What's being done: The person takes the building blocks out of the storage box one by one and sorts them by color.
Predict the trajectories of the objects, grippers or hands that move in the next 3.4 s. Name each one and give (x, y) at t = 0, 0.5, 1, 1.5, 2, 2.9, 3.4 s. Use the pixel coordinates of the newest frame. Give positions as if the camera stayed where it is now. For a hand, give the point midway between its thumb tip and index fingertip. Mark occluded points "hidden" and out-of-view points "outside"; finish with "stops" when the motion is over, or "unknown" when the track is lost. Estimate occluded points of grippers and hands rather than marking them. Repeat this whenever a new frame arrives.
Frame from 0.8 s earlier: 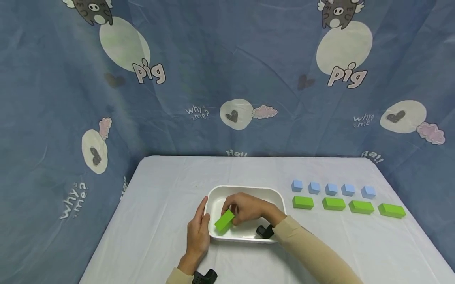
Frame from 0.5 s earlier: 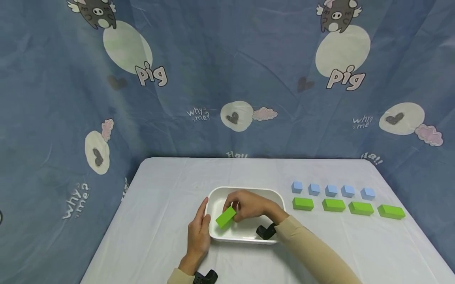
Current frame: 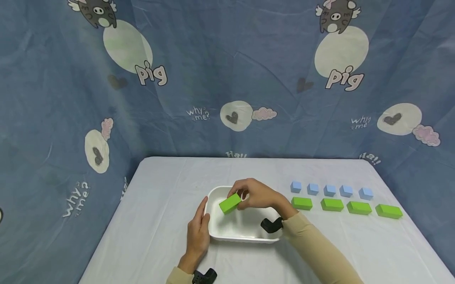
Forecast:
green rectangular block: (230, 204) (248, 192) (277, 192) (302, 208) (307, 215) (307, 224) (307, 224)
right hand: (226, 203) (243, 192) (271, 192) (296, 207) (301, 215) (301, 222) (300, 223)

